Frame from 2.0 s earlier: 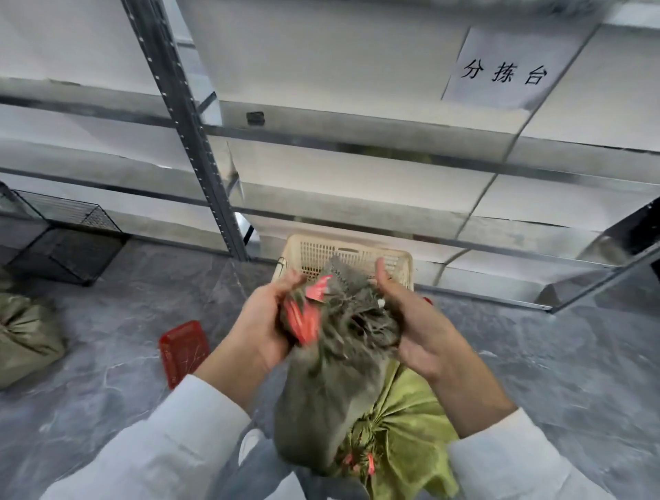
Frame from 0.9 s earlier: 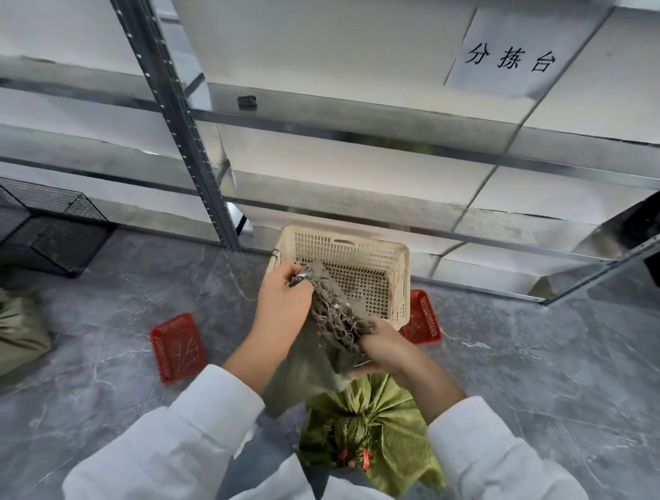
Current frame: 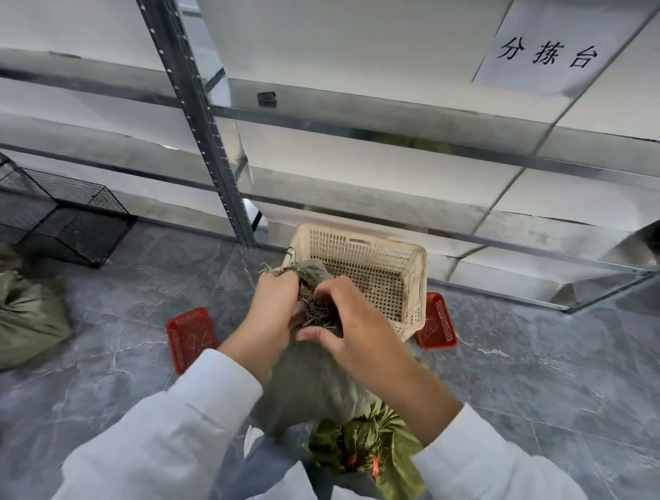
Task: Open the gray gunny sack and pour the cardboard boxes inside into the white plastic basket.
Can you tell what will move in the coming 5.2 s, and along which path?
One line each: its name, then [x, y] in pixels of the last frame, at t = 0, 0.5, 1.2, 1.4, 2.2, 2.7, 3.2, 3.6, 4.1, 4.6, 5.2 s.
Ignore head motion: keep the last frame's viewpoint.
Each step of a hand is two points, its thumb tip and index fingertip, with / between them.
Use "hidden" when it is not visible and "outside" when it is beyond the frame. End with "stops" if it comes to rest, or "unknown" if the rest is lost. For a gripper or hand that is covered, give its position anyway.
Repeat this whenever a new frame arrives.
gray gunny sack: [307, 376] [316, 342] [316, 345] [318, 351] [342, 352] [375, 346] [336, 278] [340, 285] [338, 291] [347, 290] [346, 288]
left hand: [292, 289]/[304, 285] [283, 269]/[293, 268] [246, 260]/[252, 264] [269, 262]/[259, 261] [233, 284]/[259, 283] [387, 276]/[386, 260] [367, 247]/[362, 250] [352, 243]/[340, 248] [329, 270]/[329, 264] [340, 261]/[340, 267] [325, 296]/[321, 288]
right hand: [296, 329]/[311, 297] [333, 315]/[348, 318] [366, 356]/[345, 350] [409, 337]/[383, 326] [441, 356]/[443, 361] [379, 252]/[375, 250] [354, 281]/[353, 283] [350, 262]/[347, 270] [331, 258]/[333, 251] [340, 265]/[343, 273] [361, 315]/[356, 308]

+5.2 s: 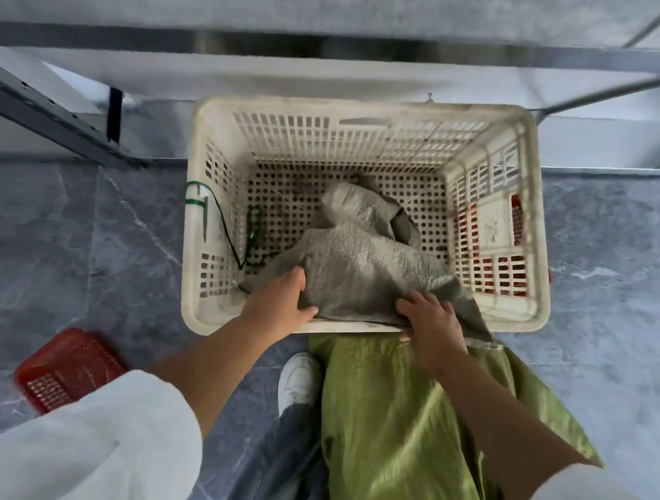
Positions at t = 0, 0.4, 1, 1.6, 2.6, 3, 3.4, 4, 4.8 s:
gray gunny sack: [361, 268] [364, 251] [461, 262] [568, 255] hidden hidden hidden hidden hidden
left hand: [316, 305]/[301, 286] [326, 277]/[308, 252] [426, 287]/[370, 234] [361, 79]/[327, 65] unknown
right hand: [409, 329]/[393, 309] [415, 235]/[406, 237] [622, 288]/[629, 252] outside unknown

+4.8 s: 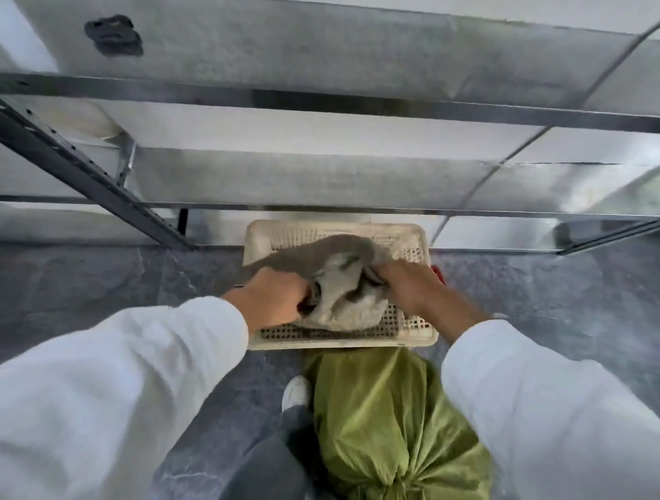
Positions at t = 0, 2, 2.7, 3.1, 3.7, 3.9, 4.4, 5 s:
gray gunny sack: [338, 283] [346, 274] [342, 287] [350, 287] [345, 300] [342, 282] [342, 267] [335, 269]
left hand: [312, 287]/[310, 287] [340, 272]/[351, 282] [316, 285]/[319, 281] [326, 295]/[326, 286] [319, 260]/[322, 258] [299, 251]/[309, 244] [296, 280]/[306, 270] [262, 258]/[275, 249]
right hand: [381, 275]/[371, 262] [353, 281]/[349, 276] [383, 282]/[376, 261] [376, 273]/[372, 279] [386, 265]/[375, 263] [387, 278]/[372, 267] [398, 270]/[388, 258] [403, 259]/[395, 230]

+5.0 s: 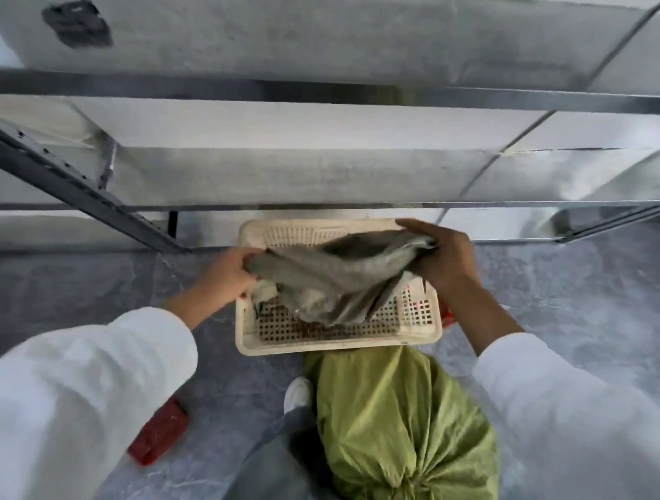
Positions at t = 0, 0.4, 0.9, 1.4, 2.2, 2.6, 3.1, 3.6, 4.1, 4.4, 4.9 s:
gray gunny sack: [335, 273] [337, 275] [343, 259] [320, 310] [331, 283] [341, 244] [327, 308] [307, 348] [316, 315] [305, 309] [339, 348]
larger printed cardboard box: hidden hidden hidden hidden hidden hidden hidden hidden hidden [286, 147] [353, 205]
smaller taped cardboard box: hidden hidden hidden hidden hidden hidden hidden hidden hidden [343, 198] [390, 262]
left hand: [255, 264]/[269, 254] [278, 290]/[279, 288] [268, 266]/[268, 261] [257, 329]/[268, 325] [247, 258]/[266, 252] [258, 282]/[277, 271] [303, 300]/[316, 318] [331, 344]/[334, 333] [246, 398]/[284, 385] [201, 219]/[259, 230] [274, 228]/[280, 241]
right hand: [407, 260]/[398, 229] [415, 260]/[399, 237] [428, 254]/[410, 237] [398, 317]/[386, 319] [416, 260]/[401, 257] [424, 299]/[412, 299] [362, 341]/[351, 332] [374, 315]/[355, 361] [325, 286]/[333, 288] [319, 339]/[323, 297] [370, 370]/[361, 360]

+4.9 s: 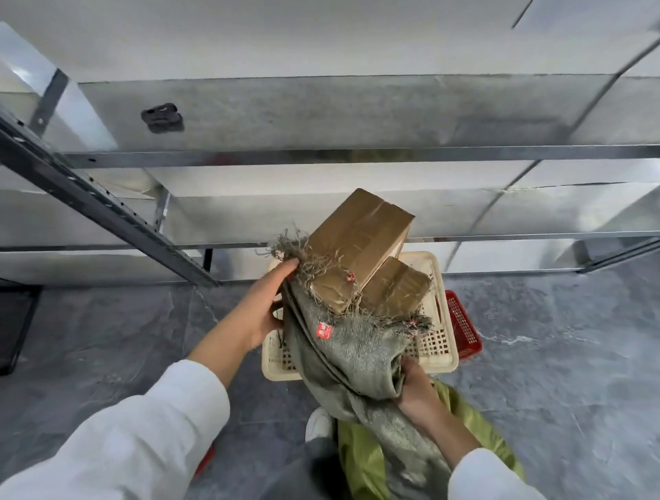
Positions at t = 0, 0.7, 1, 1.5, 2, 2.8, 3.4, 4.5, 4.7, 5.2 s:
gray gunny sack: [353, 361] [326, 367] [318, 368] [347, 390] [347, 393] [338, 390] [343, 384] outside outside hidden
larger printed cardboard box: [354, 245] [368, 290] [332, 287] [320, 304] [324, 296] [324, 296] [324, 296] [324, 296] [324, 296] hidden
smaller taped cardboard box: [395, 289] [400, 332] [374, 332] [364, 327] [374, 340] [368, 333] [360, 316] hidden hidden hidden
left hand: [301, 261]/[305, 272] [280, 292]/[283, 298] [266, 295]/[270, 290] [275, 346]/[283, 342] [299, 348]/[303, 351] [297, 365]/[299, 363] [303, 383]/[310, 381] [261, 496]/[265, 468] outside unknown
right hand: [381, 383]/[372, 373] [380, 340]/[370, 348] [367, 364]/[360, 363] [387, 358]/[381, 350] [389, 381]/[376, 369] [366, 377]/[349, 377] [369, 361]/[357, 363] [608, 468]/[582, 403] outside unknown

